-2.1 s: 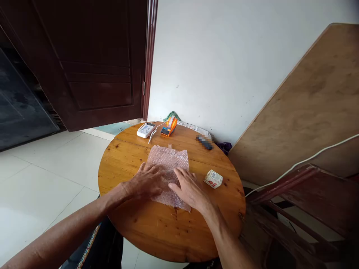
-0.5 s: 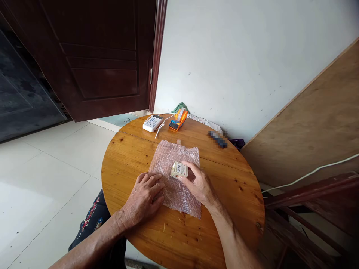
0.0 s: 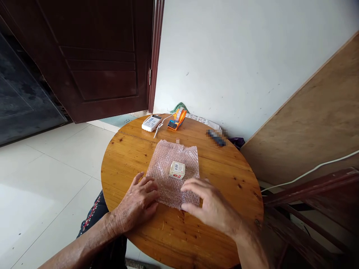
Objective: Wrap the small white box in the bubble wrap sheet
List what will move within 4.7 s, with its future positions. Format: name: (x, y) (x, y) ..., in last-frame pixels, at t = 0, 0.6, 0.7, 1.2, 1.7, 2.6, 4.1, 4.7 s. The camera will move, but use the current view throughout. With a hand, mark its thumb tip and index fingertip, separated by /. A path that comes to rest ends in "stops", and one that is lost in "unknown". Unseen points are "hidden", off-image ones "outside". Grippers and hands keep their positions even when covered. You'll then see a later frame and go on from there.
pink bubble wrap sheet: (174, 175) (177, 162) (177, 162) (179, 168) (179, 168) (168, 162) (187, 169) (187, 171)
left hand: (156, 199)/(159, 201) (175, 181)/(173, 174) (173, 171)/(173, 172) (170, 172)/(174, 170) (170, 171)/(175, 165) (152, 161)/(147, 154) (170, 179)/(179, 178) (171, 183)/(180, 180)
right hand: (183, 201)/(180, 193) (194, 171)/(192, 176) (194, 167)/(192, 172) (188, 169)/(187, 174) (189, 168)/(189, 167) (173, 179)/(170, 170) (192, 175)/(188, 174) (195, 178)/(196, 183)

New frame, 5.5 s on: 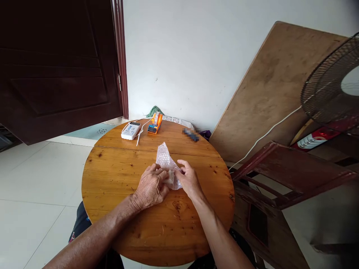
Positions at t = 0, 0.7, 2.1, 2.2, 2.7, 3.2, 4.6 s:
pink bubble wrap sheet: (168, 167) (167, 166) (166, 166) (166, 166) (166, 165) (166, 165) (167, 181)
left hand: (163, 186)/(169, 182) (164, 186)/(171, 181) (167, 178)/(166, 178) (168, 178)/(166, 178) (167, 179)/(174, 170) (168, 178)/(173, 172) (164, 178)/(161, 175)
right hand: (174, 169)/(175, 162) (172, 168)/(171, 162) (177, 158)/(170, 163) (175, 154)/(172, 159) (169, 151)/(166, 143) (163, 156)/(166, 156) (172, 182)/(165, 183)

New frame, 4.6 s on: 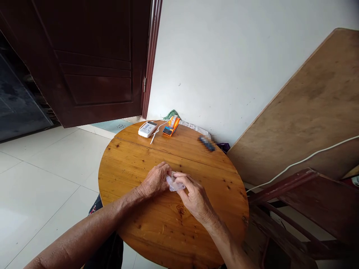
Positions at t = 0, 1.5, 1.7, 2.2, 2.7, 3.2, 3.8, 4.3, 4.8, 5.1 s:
pink bubble wrap sheet: (174, 183) (172, 173) (172, 173) (172, 174) stops
left hand: (172, 180)/(169, 177) (172, 170)/(166, 157) (171, 170)/(166, 156) (174, 172)/(168, 154) (175, 173)/(170, 153) (174, 173)/(171, 155) (174, 174)/(171, 156) (173, 173)/(170, 156) (176, 175)/(173, 159) (174, 172)/(172, 159)
right hand: (180, 185)/(173, 184) (174, 169)/(171, 168) (174, 168)/(171, 165) (173, 163)/(173, 160) (175, 161)/(174, 160) (180, 159)/(179, 161) (175, 164)/(174, 165) (174, 162)/(173, 169) (176, 160)/(176, 166) (177, 160)/(176, 165)

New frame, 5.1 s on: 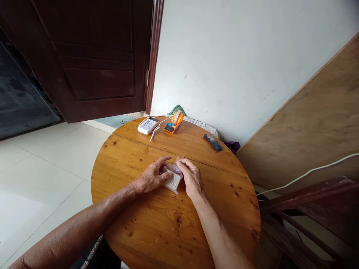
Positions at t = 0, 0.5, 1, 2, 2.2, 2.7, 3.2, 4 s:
left hand: (173, 175)/(172, 159) (168, 166)/(168, 158) (164, 177)/(169, 172) (167, 177)/(172, 171) (167, 178)/(171, 171) (169, 178)/(172, 172) (167, 177)/(171, 171) (159, 168)/(163, 161)
right hand: (177, 161)/(176, 166) (173, 166)/(168, 168) (174, 166)/(171, 167) (175, 175)/(170, 175) (174, 175)/(170, 176) (176, 176)/(174, 176) (176, 175)/(174, 176) (181, 173)/(178, 169)

